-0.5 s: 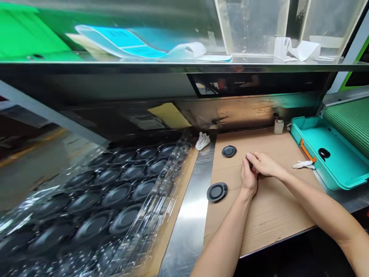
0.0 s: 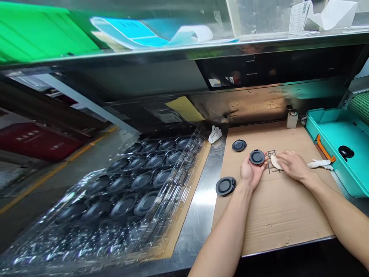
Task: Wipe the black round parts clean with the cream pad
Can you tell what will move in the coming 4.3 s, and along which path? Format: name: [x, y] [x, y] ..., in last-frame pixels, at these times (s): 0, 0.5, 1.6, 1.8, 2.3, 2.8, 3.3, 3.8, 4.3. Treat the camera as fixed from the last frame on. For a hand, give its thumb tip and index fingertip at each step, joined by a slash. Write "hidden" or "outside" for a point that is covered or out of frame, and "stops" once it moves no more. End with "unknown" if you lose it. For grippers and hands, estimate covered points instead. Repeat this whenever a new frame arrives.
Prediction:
cream half-round pad: [276, 162] [279, 155] [269, 161] [271, 156] [269, 160] [282, 155] [281, 157] [274, 161] [274, 161]
black round part: [257, 158] [264, 159] [264, 163] [266, 159] [264, 159] [263, 160] [261, 156] [265, 157] [267, 158]
small white cloth: [320, 164] [320, 164] [320, 164] [320, 164] [320, 164] [320, 164] [320, 164] [311, 164] [274, 155]
left hand: [251, 152]/[259, 150] [258, 156]/[263, 149] [263, 154]/[269, 150] [263, 154]/[269, 150] [263, 154]/[269, 149] [256, 153]/[265, 151] [253, 151]/[268, 151] [257, 152]/[272, 153] [257, 152]/[274, 156]
right hand: [280, 162]/[275, 158] [275, 162]/[274, 154] [269, 164]/[266, 157] [269, 164]/[266, 156] [269, 164]/[266, 157] [279, 156]/[280, 150] [277, 160]/[278, 151] [309, 163]/[309, 161] [276, 153]/[276, 157]

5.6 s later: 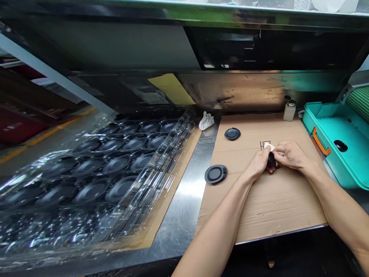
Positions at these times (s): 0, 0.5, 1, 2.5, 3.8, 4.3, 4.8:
cream half-round pad: [269, 147] [269, 147] [269, 147] [266, 141] [270, 141] [277, 141] [273, 143]
black round part: [271, 159] [273, 161] [263, 153] [258, 146] [264, 149] [266, 147] [264, 145]
small white cloth: [277, 152] [281, 154] [281, 148] [299, 150] stops
left hand: [271, 144]/[277, 162] [272, 146]/[277, 162] [261, 146]/[273, 153] [253, 141]/[260, 138] [261, 143]/[268, 141] [276, 152]/[259, 131] [271, 148]/[261, 134]
right hand: [276, 153]/[278, 160] [278, 156]/[279, 162] [276, 147]/[275, 150] [263, 156]/[258, 151] [270, 148]/[266, 145] [277, 146]/[274, 144] [269, 150]/[267, 142]

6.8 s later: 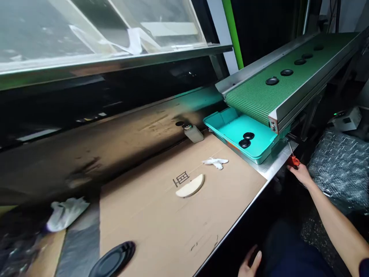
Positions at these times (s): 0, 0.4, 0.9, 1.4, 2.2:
orange air blow gun: [295, 161] [309, 209] [285, 264] [273, 251] [283, 250]
left hand: [264, 252]/[263, 243] [258, 243]/[254, 234] [252, 242]/[249, 235] [238, 238]/[244, 234] [253, 243]/[251, 235]
right hand: [289, 164]/[293, 160] [300, 222]/[300, 215] [282, 273]/[299, 271] [274, 270]/[290, 261] [280, 264]/[294, 259]

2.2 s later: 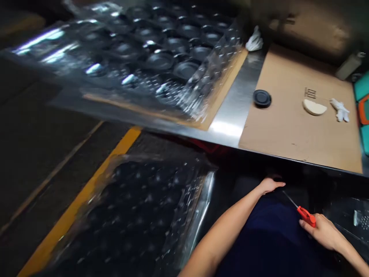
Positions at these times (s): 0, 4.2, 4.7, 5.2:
orange air blow gun: [306, 216] [361, 188] hidden hidden
clear plastic tray: [353, 222] outside [324, 190] [194, 90]
left hand: [284, 185]/[281, 179] [301, 226]/[302, 221] unknown
right hand: [299, 218]/[308, 230] outside unknown

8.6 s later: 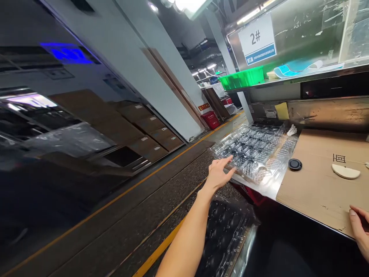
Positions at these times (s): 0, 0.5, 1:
clear plastic tray: [255, 154] [244, 155] [246, 142]
left hand: [236, 168]/[236, 158] [252, 164]/[254, 161] [269, 138]/[269, 140]

